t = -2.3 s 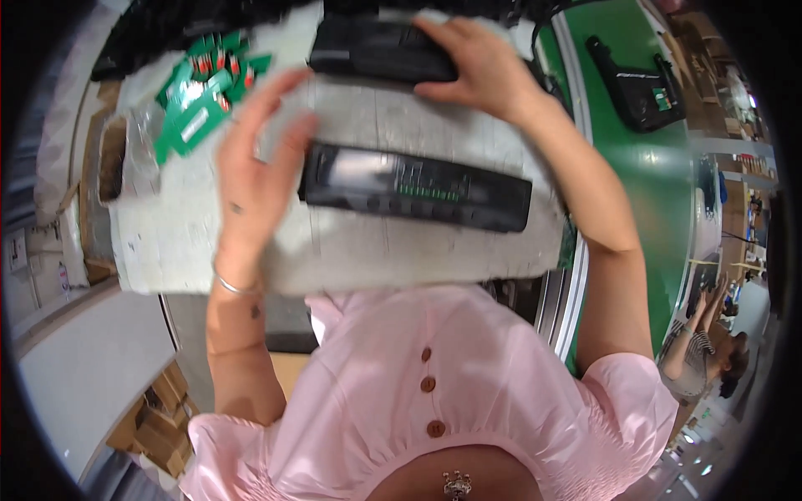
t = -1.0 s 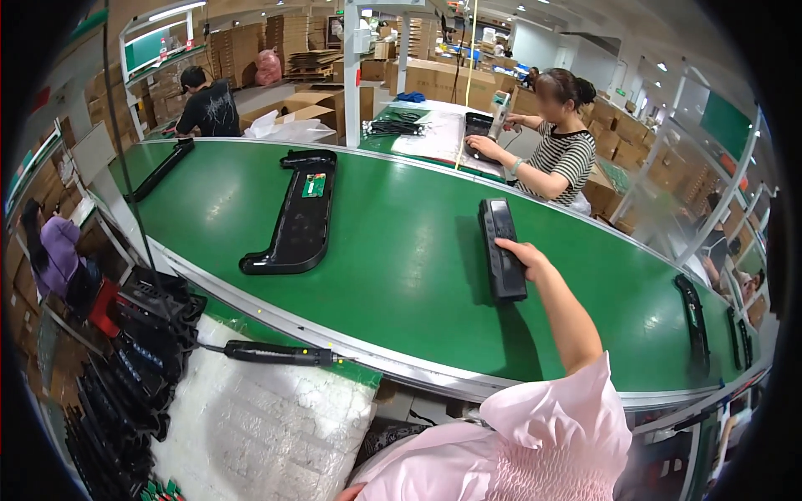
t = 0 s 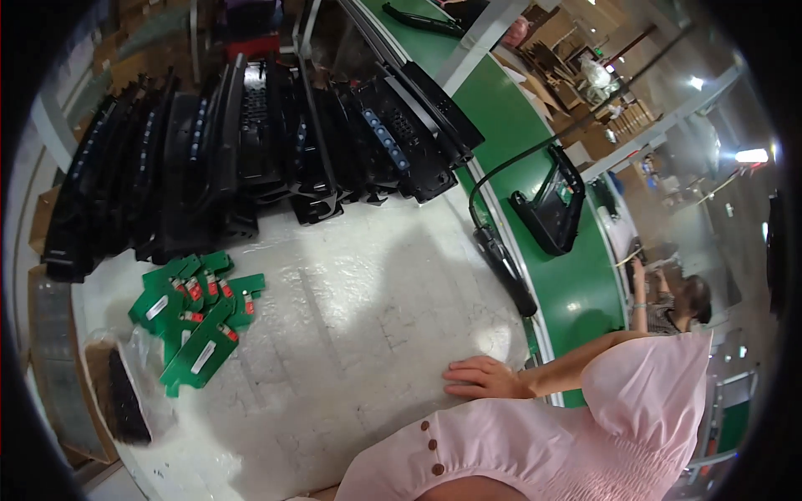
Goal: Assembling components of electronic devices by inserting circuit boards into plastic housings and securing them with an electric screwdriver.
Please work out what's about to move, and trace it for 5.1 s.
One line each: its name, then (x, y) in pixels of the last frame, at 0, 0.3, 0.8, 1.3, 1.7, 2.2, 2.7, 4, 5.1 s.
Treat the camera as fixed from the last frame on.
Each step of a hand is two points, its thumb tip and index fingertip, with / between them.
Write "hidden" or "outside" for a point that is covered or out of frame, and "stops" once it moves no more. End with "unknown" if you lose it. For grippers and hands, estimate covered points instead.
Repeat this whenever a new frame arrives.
left hand: outside/(336, 481) outside/(335, 490) outside (392, 493)/(386, 466) (393, 460)/(395, 434) (411, 428)/(414, 404) (401, 447)/(404, 421) (450, 390)/(456, 363) (347, 130)/(325, 113)
right hand: (467, 396)/(445, 386) (464, 406)/(445, 383) (453, 403)/(444, 384) (432, 406)/(425, 385) (434, 400)/(432, 382) (429, 398)/(428, 384) (428, 397)/(429, 377) (441, 382)/(432, 370) (431, 151)/(438, 139)

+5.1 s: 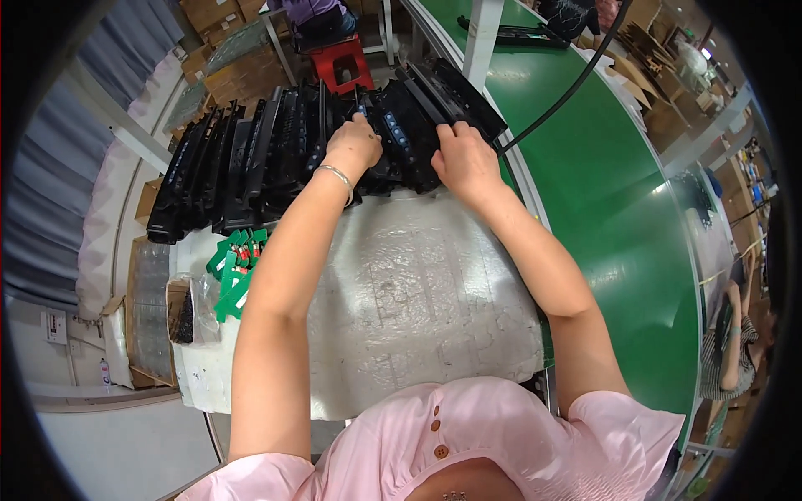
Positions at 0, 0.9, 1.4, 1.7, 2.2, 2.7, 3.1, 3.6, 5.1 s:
black plastic housing panel: (407, 138) (415, 144) (434, 311) (409, 343) (411, 347) (411, 347) (439, 358) (412, 377) (412, 377)
black plastic housing panel: (370, 144) (343, 178) (372, 291) (396, 281) (383, 322) (378, 296) (395, 324) (389, 339) (389, 339)
black plastic housing panel: hidden (325, 172) (354, 274) (392, 257) (363, 295) (373, 249) (369, 282) (387, 294) (387, 294)
black plastic housing panel: hidden hidden hidden hidden hidden hidden hidden (309, 143) (355, 249)
left hand: (372, 138)/(355, 124) (320, 183)/(320, 157) (330, 305)/(343, 271) (350, 276)/(370, 256) (321, 341)/(325, 329) (312, 314)/(324, 299) (404, 383)/(396, 335) (313, 129)/(294, 128) (310, 253)/(300, 253)
right hand: (440, 150)/(448, 138) (441, 161)/(439, 139) (437, 384)/(445, 348) (397, 397)/(380, 374) (390, 261)/(378, 255) (398, 219)/(391, 213) (396, 248)/(391, 244) (360, 154)/(349, 148) (407, 146)/(395, 155)

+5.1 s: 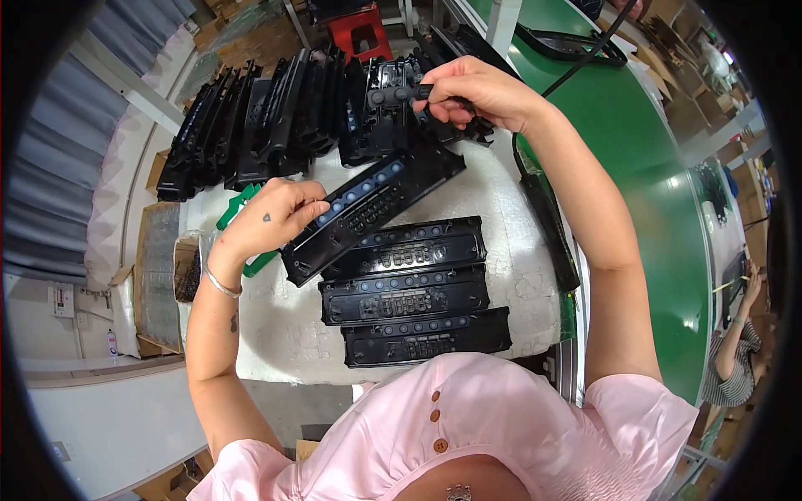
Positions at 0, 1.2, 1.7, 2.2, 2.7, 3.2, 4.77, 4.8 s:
black plastic housing panel: (409, 248) (409, 248) (406, 256) (382, 264) stops
black plastic housing panel: (372, 205) (396, 213) stops
bunch of green circuit boards: (247, 219) (247, 219) (247, 219) (247, 219) (254, 231) (266, 215) (271, 238) (268, 238)
left hand: (326, 205)/(316, 206) (337, 222)/(334, 194) (330, 307)/(323, 262) (312, 299)/(312, 280) (309, 322)/(305, 304) (306, 318)/(306, 300) (238, 245)/(262, 217) (236, 246)/(260, 220)
right hand: (433, 97)/(419, 107) (461, 194)/(454, 172) (515, 259)/(507, 230) (360, 252)/(335, 232) (266, 244)/(256, 239) (248, 224)/(250, 205) (281, 256)/(264, 222) (279, 258)/(262, 224)

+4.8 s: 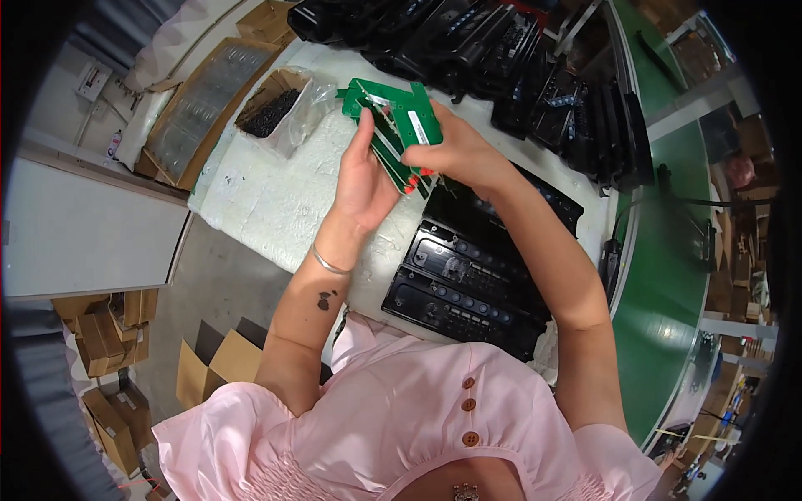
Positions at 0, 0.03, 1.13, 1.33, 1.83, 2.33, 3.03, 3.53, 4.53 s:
bunch of green circuit boards: (395, 132) (393, 130) (335, 140) (353, 148) (417, 191) (416, 171) (405, 177) (410, 182) (410, 182)
single green circuit board: hidden hidden (375, 134) (380, 123) (456, 201) (526, 192) (515, 188) stops
left hand: (368, 113)/(409, 107) (363, 113)/(406, 108) (348, 131)/(346, 103) (353, 128)/(365, 110) (450, 183)/(457, 169) (399, 134)/(451, 139) (389, 137)/(445, 143) (393, 141)/(452, 149) (398, 142)/(448, 153)
right hand: (410, 155)/(401, 112) (409, 155)/(399, 113) (386, 115)/(394, 102) (415, 150)/(416, 139) (470, 239)/(485, 208) (548, 216)/(549, 190) (536, 217)/(536, 199) (507, 218)/(513, 198) (550, 220)/(549, 206)

